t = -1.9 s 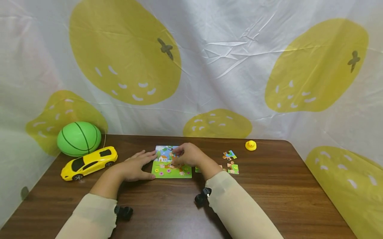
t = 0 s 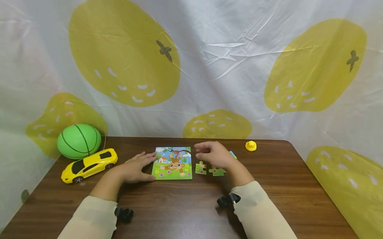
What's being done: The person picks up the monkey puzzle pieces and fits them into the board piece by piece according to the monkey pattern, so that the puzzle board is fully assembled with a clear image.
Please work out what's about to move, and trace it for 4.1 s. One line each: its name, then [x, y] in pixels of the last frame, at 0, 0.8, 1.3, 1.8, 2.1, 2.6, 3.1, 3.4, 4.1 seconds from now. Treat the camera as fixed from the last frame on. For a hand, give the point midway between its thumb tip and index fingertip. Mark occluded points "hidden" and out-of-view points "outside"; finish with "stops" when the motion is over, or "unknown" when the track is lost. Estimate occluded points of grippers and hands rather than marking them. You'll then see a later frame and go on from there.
blue sky puzzle piece: [232, 155] [232, 155] [230, 156] [229, 157] [231, 156] [229, 153] [205, 154] [193, 156] [184, 158]

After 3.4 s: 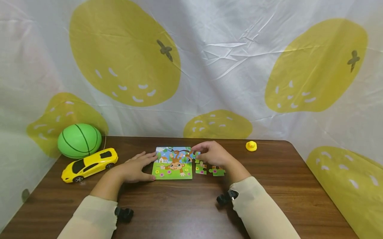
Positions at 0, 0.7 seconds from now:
blue sky puzzle piece: [193, 156] [184, 158]
right hand: [196, 152] [185, 157]

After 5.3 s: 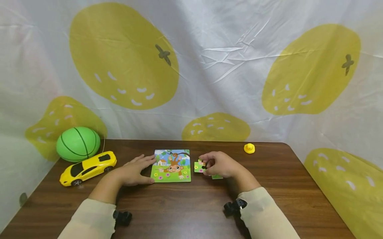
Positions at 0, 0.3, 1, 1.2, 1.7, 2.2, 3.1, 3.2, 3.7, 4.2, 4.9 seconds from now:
green corner puzzle piece with two flowers: [199, 167] [186, 172] [160, 171] [159, 172] stops
right hand: [202, 164] [191, 167] [166, 168] [165, 169] [165, 171] [163, 169] [176, 160] [182, 158] [209, 157] [216, 162] [218, 169]

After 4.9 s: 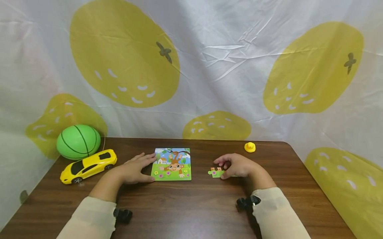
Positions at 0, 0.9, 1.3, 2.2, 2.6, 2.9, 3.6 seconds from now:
green edge puzzle piece with pink flower: [217, 173] [216, 171] [205, 171] [174, 171] [171, 172] stops
right hand: [219, 168] [218, 167] [207, 165] [178, 163] [175, 165] [175, 168] [175, 169]

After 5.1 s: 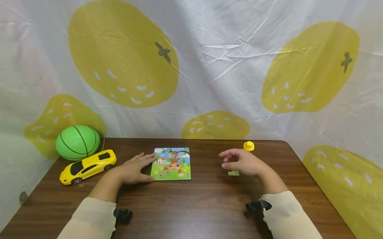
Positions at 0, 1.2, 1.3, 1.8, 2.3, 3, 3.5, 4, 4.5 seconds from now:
green corner puzzle piece with monkey paw: [233, 172] [233, 170] [233, 171] [228, 168] [200, 164] [182, 168] [183, 171] stops
right hand: [221, 159] [233, 167] [234, 168] [230, 167] [203, 162] [186, 165] stops

